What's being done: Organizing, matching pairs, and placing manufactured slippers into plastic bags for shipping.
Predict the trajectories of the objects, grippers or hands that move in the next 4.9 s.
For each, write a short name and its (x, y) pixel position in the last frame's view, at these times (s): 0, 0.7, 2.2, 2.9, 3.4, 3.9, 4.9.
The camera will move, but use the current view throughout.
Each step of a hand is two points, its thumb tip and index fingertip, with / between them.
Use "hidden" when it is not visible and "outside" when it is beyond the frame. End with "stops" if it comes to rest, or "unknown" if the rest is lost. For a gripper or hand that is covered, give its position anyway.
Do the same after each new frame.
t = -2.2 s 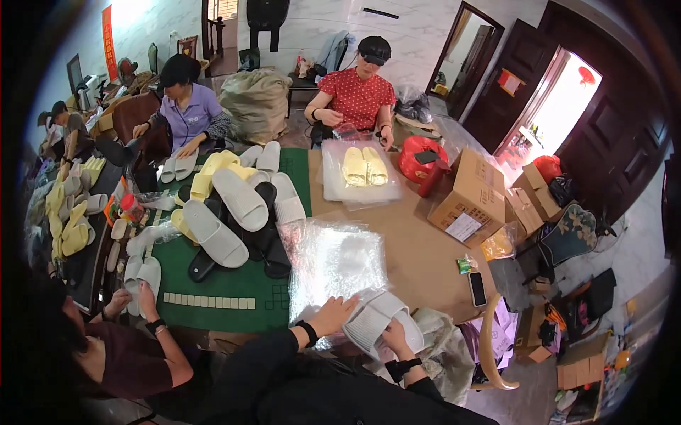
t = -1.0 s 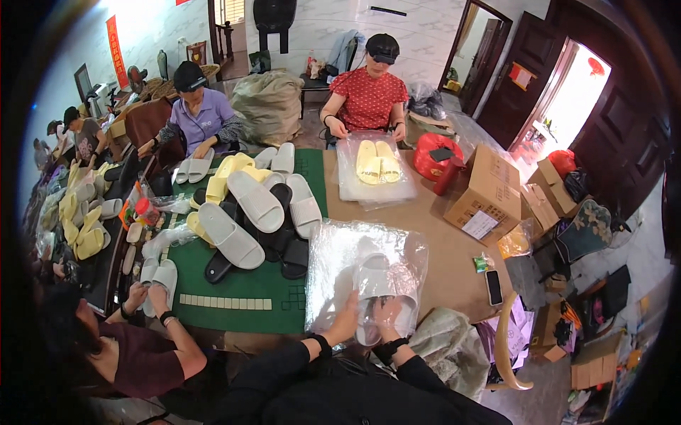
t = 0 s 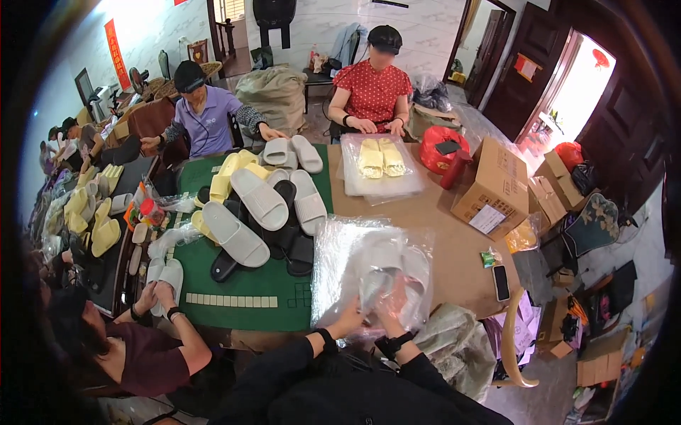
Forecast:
pair of light grey slippers: (389, 276) (372, 281) (372, 275) (372, 271) (374, 268) (407, 238) (433, 255)
clear plastic bag: (387, 278) (371, 278) (370, 283) (370, 279) (373, 277) (405, 242) (437, 261)
left hand: (371, 313)/(363, 293) (358, 314)/(351, 307) (353, 331)/(350, 331) (352, 336)/(352, 329) (350, 340)/(356, 331) (349, 340)/(356, 332) (350, 314)/(352, 311)
right hand: (380, 288)/(397, 276) (363, 324)/(367, 302) (368, 333)/(367, 329) (366, 317)/(362, 311) (381, 290)/(366, 290) (444, 237)/(434, 226) (363, 334)/(367, 319)

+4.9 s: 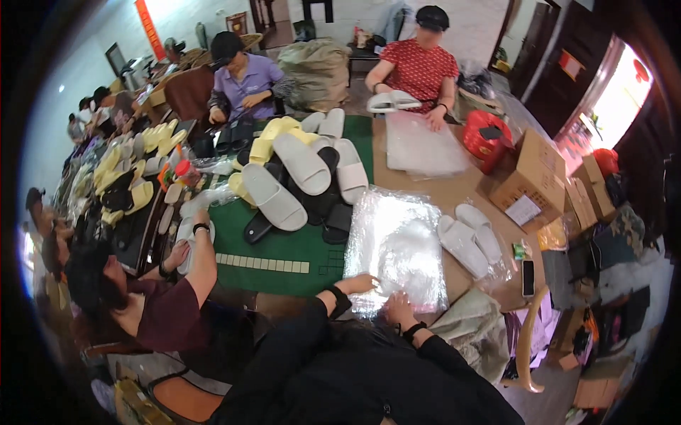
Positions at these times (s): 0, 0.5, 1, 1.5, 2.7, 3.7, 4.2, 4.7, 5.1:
light grey slipper: (273, 198) (273, 194) (301, 167) (283, 172) (409, 260) (421, 251) (427, 243) (415, 255) (426, 278)
light grey slipper: (301, 164) (301, 164) (308, 197) (295, 213) (374, 253) (380, 254) (385, 251) (399, 284) (413, 307)
left hand: (378, 287)/(380, 284) (293, 205)/(268, 179) (288, 179)/(290, 155) (275, 197)/(278, 190) (384, 301)/(382, 302) (369, 319)/(372, 314) (375, 314)/(384, 308) (375, 312)/(382, 307) (381, 306)/(387, 293)
right hand: (387, 309)/(393, 294) (385, 305)/(390, 292) (382, 312)/(390, 296) (375, 311)/(381, 294) (388, 313)/(392, 300) (383, 268)/(387, 254) (395, 248)/(401, 245) (413, 283)/(414, 271) (427, 308)/(425, 302)

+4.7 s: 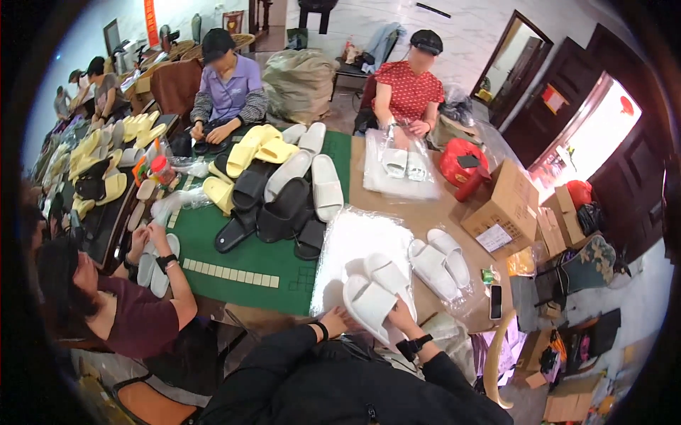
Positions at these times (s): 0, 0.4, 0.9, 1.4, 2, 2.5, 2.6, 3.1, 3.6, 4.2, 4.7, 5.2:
light grey slipper: (389, 278) (398, 302) (389, 295) (394, 295) (391, 296) (382, 297) (382, 298) (404, 294) (427, 302) (447, 295) (405, 298) (418, 298)
light grey slipper: (371, 305) (384, 328) (374, 324) (378, 323) (375, 325) (368, 331) (368, 331) (380, 327) (403, 332) (427, 326) (394, 334) (390, 308)
clear plastic bag: hidden (365, 263) (366, 263) (367, 261) (366, 259) (370, 248) (369, 249) (364, 252) (363, 270) (371, 261) (365, 260) (371, 262)
left hand: (344, 330)/(352, 326) (351, 326)/(358, 313) (352, 294)/(356, 282) (347, 295)/(352, 279) (342, 308)/(341, 303) (343, 276)/(346, 271) (341, 274)/(346, 269) (351, 266)/(353, 261) (340, 305)/(341, 305) (342, 232)/(343, 229) (356, 276)/(369, 261) (377, 301)/(391, 286)
right hand: (385, 305)/(387, 294) (397, 330)/(395, 324) (388, 329)/(388, 318) (389, 328)/(390, 318) (388, 328)/(389, 317) (380, 332)/(377, 315) (378, 333)/(376, 316) (392, 332)/(393, 323) (416, 332)/(422, 323) (436, 327)/(441, 318) (403, 326)/(402, 320) (398, 313)/(400, 305)

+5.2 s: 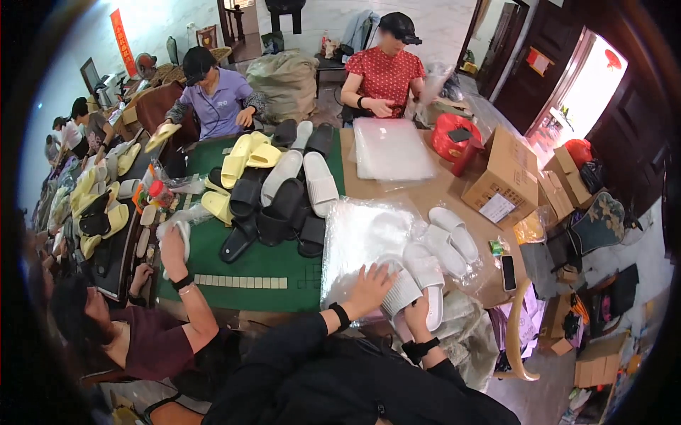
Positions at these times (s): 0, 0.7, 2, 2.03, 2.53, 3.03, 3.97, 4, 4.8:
light grey slipper: (425, 278) (424, 277) (412, 263) (412, 262) (412, 255) (413, 252) (400, 256) (397, 257) (405, 257)
light grey slipper: (398, 292) (391, 288) (378, 271) (379, 270) (382, 262) (382, 252) (375, 251) (372, 252) (368, 250)
clear plastic bag: (372, 250) (397, 254) (392, 269) (393, 268) (394, 261) (394, 261) (387, 261) (384, 262) (388, 256)
left hand: (383, 287)/(394, 270) (379, 304)/(403, 298) (313, 210)/(280, 202) (304, 207)/(272, 201) (371, 271)/(379, 277) (374, 289)/(383, 300) (375, 289)/(364, 263) (373, 284)/(364, 259) (374, 256)/(378, 243)
right hand: (407, 297)/(408, 288) (392, 307)/(396, 295) (382, 294)/(391, 284) (383, 296)/(392, 287) (380, 285)/(388, 274) (379, 281)/(386, 267) (404, 297)/(415, 297) (405, 293)/(411, 296) (431, 266)/(428, 263)

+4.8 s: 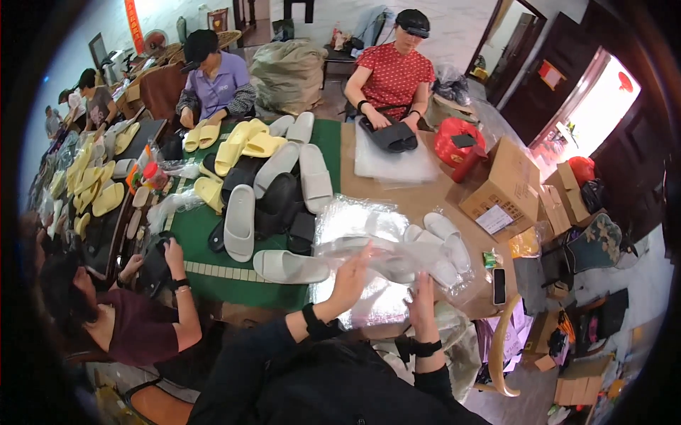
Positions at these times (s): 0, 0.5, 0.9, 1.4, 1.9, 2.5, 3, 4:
light grey slipper: (399, 265) (405, 270) (442, 238) stops
light grey slipper: (362, 253) (381, 282) (416, 255) (424, 252) stops
clear plastic bag: (381, 261) (405, 276) (430, 248) (439, 251) stops
light grey slipper: (239, 222) (239, 222) (239, 222) (239, 222) (241, 218) (291, 236) (314, 251) (392, 282)
light grey slipper: (291, 267) (291, 267) (291, 267) (291, 267) (291, 267) (300, 268) (285, 268) (356, 277)
left hand: (367, 260)/(373, 246) (399, 316)/(404, 315) (367, 288)/(378, 280) (298, 247)/(289, 229) (256, 244)/(261, 236) (285, 264)/(286, 262) (307, 266)/(302, 259) (329, 322)/(338, 314)
right hand: (424, 275)/(422, 271) (414, 302)/(413, 300) (452, 268)/(452, 266) (467, 283)/(464, 279) (368, 296)/(370, 290) (347, 314)/(350, 303) (342, 320)/(343, 305) (344, 329)/(339, 326)

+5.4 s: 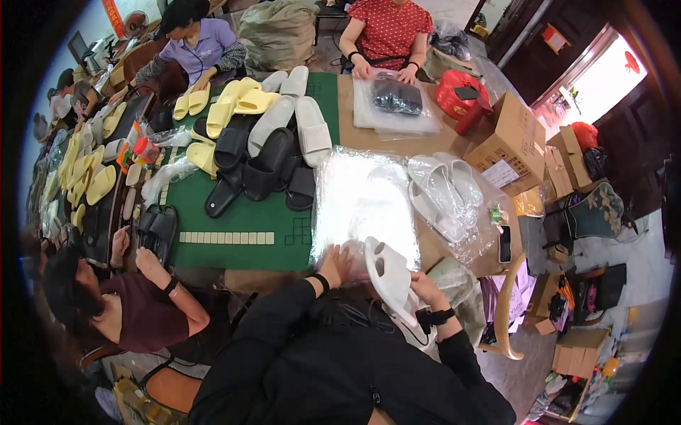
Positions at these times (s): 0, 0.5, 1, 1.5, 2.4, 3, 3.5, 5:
light grey slipper: (395, 276) (386, 283) (383, 266) (376, 265) (400, 233) (401, 225) (383, 211) (433, 171)
light grey slipper: (383, 283) (376, 289) (375, 275) (366, 274) (365, 230) (364, 215) (352, 211) (398, 186)
clear plastic bag: (364, 212) (367, 213) (366, 212) (365, 211) (371, 223) (372, 216) (366, 216) (412, 185)
left hand: (351, 272)/(352, 255) (340, 254)/(343, 246) (343, 249)/(354, 230) (340, 236)/(345, 229) (371, 266)/(380, 259) (340, 253)/(341, 227) (354, 264)/(348, 233) (374, 261)/(382, 242)
right hand: (401, 281)/(396, 279) (392, 286)/(385, 285) (390, 272)/(385, 271) (382, 273)/(378, 271) (372, 253)/(379, 248) (365, 226)/(379, 219) (362, 242)/(366, 232) (426, 211)/(434, 196)

